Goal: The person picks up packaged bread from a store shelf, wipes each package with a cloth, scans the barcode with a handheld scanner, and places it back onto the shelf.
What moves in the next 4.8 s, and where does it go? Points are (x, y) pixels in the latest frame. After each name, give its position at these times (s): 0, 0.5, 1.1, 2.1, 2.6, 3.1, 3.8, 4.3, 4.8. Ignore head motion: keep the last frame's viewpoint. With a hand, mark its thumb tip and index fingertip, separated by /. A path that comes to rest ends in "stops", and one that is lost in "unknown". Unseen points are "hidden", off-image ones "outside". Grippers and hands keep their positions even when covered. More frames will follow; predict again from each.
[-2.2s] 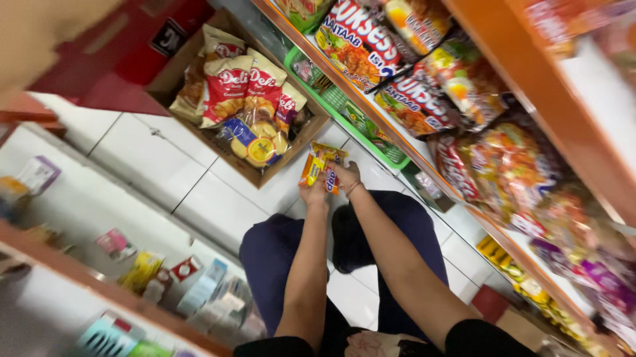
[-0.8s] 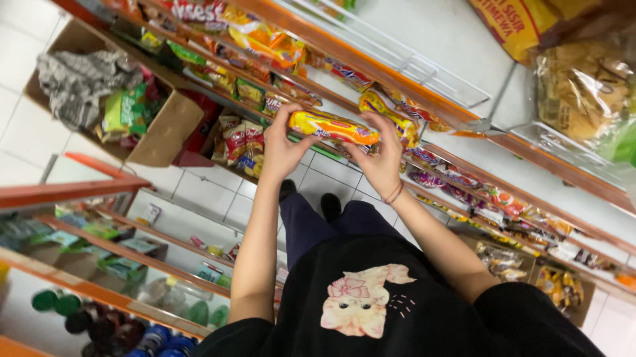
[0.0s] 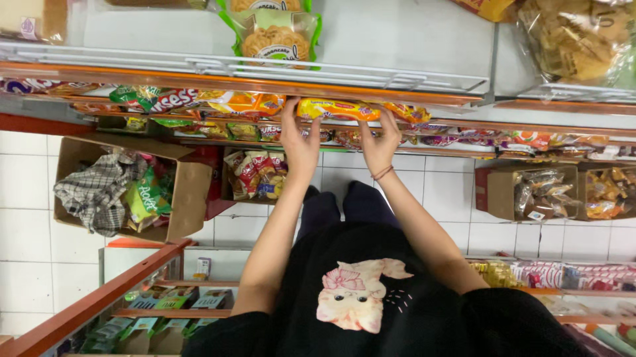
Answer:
yellow Mie Sedaap noodle packet: (339, 110) (339, 104) (334, 104) (337, 108) (341, 112) (349, 110) (353, 115) (369, 127) (418, 138)
left hand: (316, 119)/(297, 100) (316, 114)/(303, 107) (311, 115)/(293, 103) (309, 119)/(296, 105) (321, 126)/(297, 111) (333, 125)/(310, 104) (326, 123)/(322, 101) (351, 141)/(335, 124) (395, 150)/(382, 129)
right hand: (362, 119)/(374, 108) (363, 112)/(371, 103) (349, 115)/(365, 101) (345, 116)/(362, 99) (357, 126)/(374, 114) (373, 131)/(399, 122) (382, 129)/(409, 99) (392, 135)/(419, 112) (406, 158)/(425, 132)

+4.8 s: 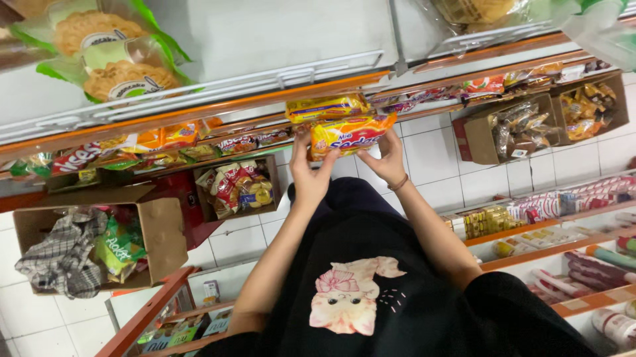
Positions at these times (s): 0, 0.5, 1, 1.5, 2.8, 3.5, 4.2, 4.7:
yellow Mie Sedaap noodle packet: (351, 135) (431, 102) (417, 86) (412, 89) (420, 78) stops
black and white checkered cloth: (63, 253) (63, 253) (63, 253) (63, 253) (63, 253) (63, 253) (107, 234) (60, 225)
olive green cloth: hidden hidden hidden hidden hidden hidden (30, 273) (60, 254)
left hand: (336, 149)/(317, 130) (383, 143)/(378, 112) (394, 141)/(378, 95) (391, 145)/(379, 98) (235, 215)/(225, 202) (94, 251)/(79, 245) (75, 267)/(60, 260) (99, 256)/(73, 248)
right hand: (357, 151)/(369, 121) (434, 119)/(445, 102) (423, 93)/(435, 82) (396, 100)/(426, 84) (237, 198)/(227, 195) (106, 236)/(90, 233) (105, 225)/(107, 203) (77, 223)/(67, 202)

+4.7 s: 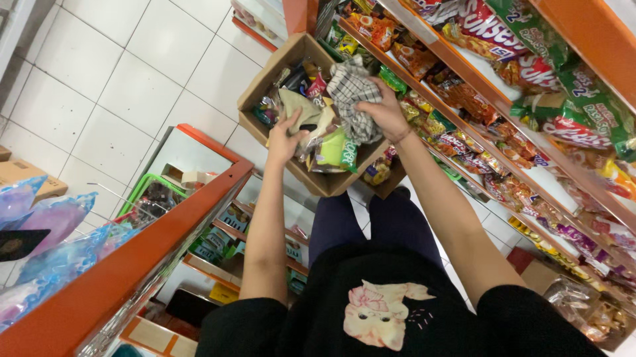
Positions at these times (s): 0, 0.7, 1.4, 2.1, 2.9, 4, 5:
black and white checkered cloth: (354, 97) (320, 81) (328, 94) stops
olive green cloth: (297, 107) (261, 136) (282, 147) (339, 158) (583, 204) (544, 174) (561, 177)
brown and yellow Aoka bread pack: (320, 129) (320, 129) (327, 148) (417, 234) outside outside outside
left hand: (307, 135)/(298, 108) (265, 154)/(262, 132) (278, 149)/(278, 139) (336, 172)/(330, 155) (524, 217)/(569, 180) (499, 203)/(524, 185) (533, 197)/(541, 148)
right hand: (358, 106)/(362, 80) (319, 117)/(300, 102) (333, 145)/(333, 144) (386, 230)/(387, 197) (560, 210)/(524, 197) (592, 227)/outside (524, 207)/(482, 170)

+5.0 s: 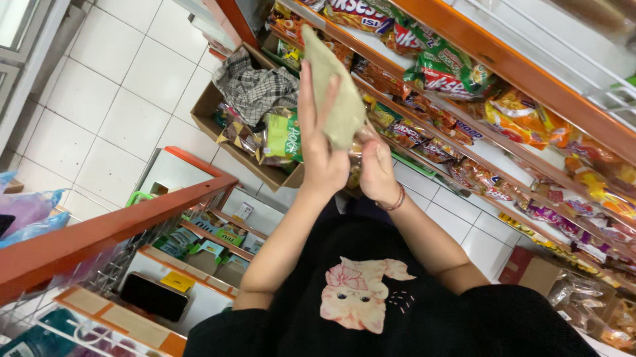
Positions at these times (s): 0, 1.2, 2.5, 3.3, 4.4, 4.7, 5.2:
black and white checkered cloth: (253, 87) (253, 87) (302, 115) (273, 118) (293, 86) (309, 126) (296, 120)
olive green cloth: (335, 91) (286, 135) (258, 135) stops
brown and yellow Aoka bread pack: (360, 137) (340, 116) (323, 92) (330, 93) (346, 138) (350, 89) (339, 88)
left hand: (351, 122)/(338, 77) (286, 131)/(272, 103) (319, 159)/(315, 132) (253, 125)/(266, 101) (330, 148)/(329, 117) (329, 177)/(336, 156) (321, 170)/(325, 152)
right hand: (370, 141)/(342, 117) (365, 114)/(358, 105) (356, 108)/(334, 104) (383, 106)/(366, 85) (345, 124)/(331, 112) (383, 95)/(354, 89) (377, 93)/(354, 86)

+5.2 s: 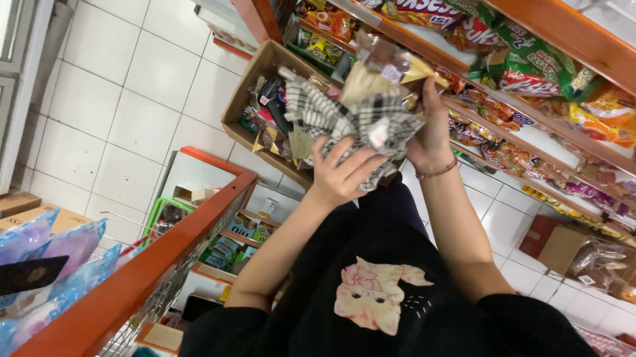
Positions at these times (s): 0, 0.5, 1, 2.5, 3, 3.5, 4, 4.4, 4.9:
black and white checkered cloth: (353, 121) (306, 89) stops
brown and yellow Aoka bread pack: (388, 77) (404, 87) (329, 123) (342, 74) (352, 76) (364, 83) (357, 104) (384, 126) (505, 141)
black handheld barcode scanner: (274, 103) (274, 103) (274, 103) (247, 105) (309, 138) (311, 148) (283, 109) (283, 116) (283, 116)
left hand: (372, 171)/(380, 153) (341, 104)/(325, 82) (309, 101)/(328, 94) (273, 125)/(251, 115) (326, 158)/(314, 142) (323, 166)/(311, 153) (304, 129)/(273, 115) (356, 131)/(355, 116) (464, 158)/(488, 88)
right hand: (433, 81)/(405, 73) (443, 83)/(432, 69) (354, 151)/(345, 128) (355, 96)/(361, 84) (368, 97)/(373, 83) (375, 106)/(381, 96) (376, 134)/(382, 113) (394, 151)/(394, 143) (496, 169)/(571, 121)

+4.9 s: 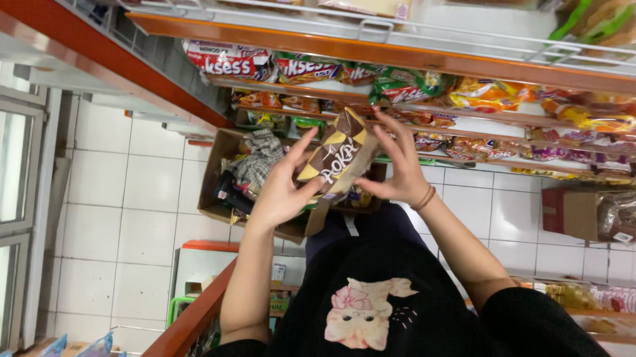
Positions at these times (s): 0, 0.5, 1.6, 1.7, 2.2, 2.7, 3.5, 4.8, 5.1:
brown and yellow Aoka bread pack: (338, 159) (455, 84) outside outside outside outside hidden hidden hidden
open cardboard box of goods: (263, 185) (263, 185) (263, 185) (263, 185) (263, 185) (263, 185) (257, 170) (287, 182) (324, 189)
left hand: (322, 182)/(312, 124) (406, 121)/(393, 62) outside outside outside (359, 125)/(364, 108) (233, 206)/(237, 219) (260, 221)/(262, 227) (295, 227)/(297, 234)
right hand: (355, 180)/(376, 127) (476, 94)/(499, 55) outside outside (519, 1)/outside (415, 76)/(427, 61) (276, 137)/(278, 126) (320, 143)/(320, 145) (363, 153)/(364, 150)

